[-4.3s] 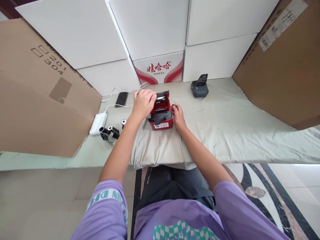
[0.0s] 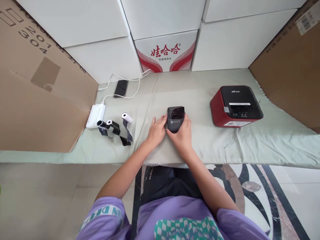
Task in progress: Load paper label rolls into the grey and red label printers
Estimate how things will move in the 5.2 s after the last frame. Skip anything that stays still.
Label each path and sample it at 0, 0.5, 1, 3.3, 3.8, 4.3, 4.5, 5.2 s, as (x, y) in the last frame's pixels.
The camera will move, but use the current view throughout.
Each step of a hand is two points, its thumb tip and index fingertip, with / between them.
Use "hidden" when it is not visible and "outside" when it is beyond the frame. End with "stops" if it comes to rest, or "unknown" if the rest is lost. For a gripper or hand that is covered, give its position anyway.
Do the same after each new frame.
dark label roll with printed tail: (113, 125) (113, 125) (113, 125) (140, 109) (176, 105) (176, 111) (177, 113) hidden
right hand: (169, 128)/(185, 113) (175, 121)/(183, 110) (185, 99)/(180, 98) (136, 115)/(145, 106) (178, 110)/(178, 104) (179, 111)/(175, 108) (177, 100)/(177, 92) (179, 114)/(176, 104)

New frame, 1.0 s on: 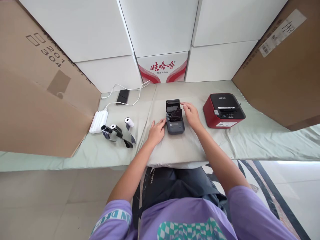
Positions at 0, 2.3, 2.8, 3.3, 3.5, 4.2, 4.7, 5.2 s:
small grey label printer: (175, 121) (175, 121) (175, 121) (175, 121) (174, 121) (175, 123) (174, 124) (187, 90)
dark label roll with printed tail: (116, 129) (144, 112) (174, 110) (173, 116) (174, 117) hidden hidden hidden
right hand: (181, 104)/(177, 104) (142, 117)/(148, 109) (176, 114)/(175, 109) (176, 116)/(173, 113) (174, 106)/(174, 99) (176, 118)/(174, 110) (170, 135)/(179, 118) (181, 97)/(190, 91)

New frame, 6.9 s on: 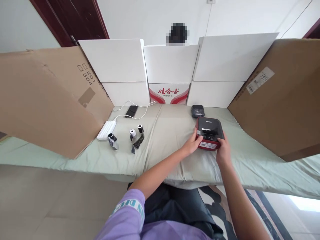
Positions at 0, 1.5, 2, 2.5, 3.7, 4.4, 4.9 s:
red label printer with dark lid: (210, 133) (168, 130) stops
left hand: (203, 135)/(196, 127) (159, 136)/(156, 127) (159, 136)/(157, 128) (155, 170)/(154, 162) unknown

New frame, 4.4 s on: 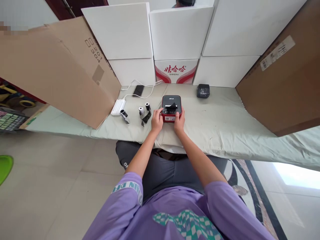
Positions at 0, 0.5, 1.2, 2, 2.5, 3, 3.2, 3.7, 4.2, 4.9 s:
white label roll with grey tail: (141, 111) (141, 111) (141, 111) (141, 111) (141, 111) (141, 111) (141, 111) (141, 111) (141, 110) (173, 102)
white label roll with dark tail: hidden hidden hidden (172, 108) (172, 106) (170, 94) (143, 93) (133, 112) (138, 113) (138, 113)
left hand: (160, 115)/(163, 109) (161, 115)/(162, 108) (164, 106)/(168, 99) (165, 106)/(166, 97) (170, 106)/(172, 106) (167, 99)/(167, 93) (143, 96)/(139, 91) (134, 115)/(133, 111) (141, 111)/(142, 108) (171, 106)/(169, 103)
right hand: (177, 112)/(180, 106) (178, 111)/(179, 106) (178, 112)/(180, 107) (183, 95)/(180, 97) stops

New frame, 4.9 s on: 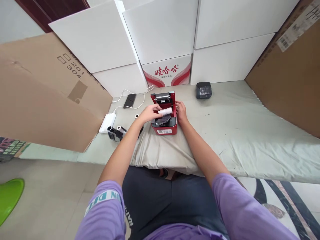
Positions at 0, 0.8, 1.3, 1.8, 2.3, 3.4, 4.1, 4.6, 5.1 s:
left hand: (163, 116)/(161, 112) (159, 114)/(162, 111) (162, 117)/(164, 113) (162, 117)/(164, 115) (164, 100)/(164, 105) (167, 115)/(164, 119) (162, 115)/(165, 111) (160, 116)/(164, 116) (161, 116)/(166, 109)

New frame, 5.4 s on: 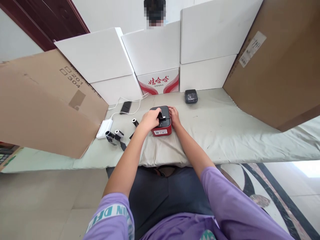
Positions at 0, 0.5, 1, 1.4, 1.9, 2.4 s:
left hand: (156, 119)/(161, 113) (156, 119)/(160, 113) (153, 125)/(154, 119) (163, 132)/(153, 119) stops
right hand: (168, 108)/(168, 108) (168, 109)/(167, 108) (169, 110)/(168, 113) (170, 112)/(169, 114) (170, 112)/(169, 115) (170, 113)/(171, 118)

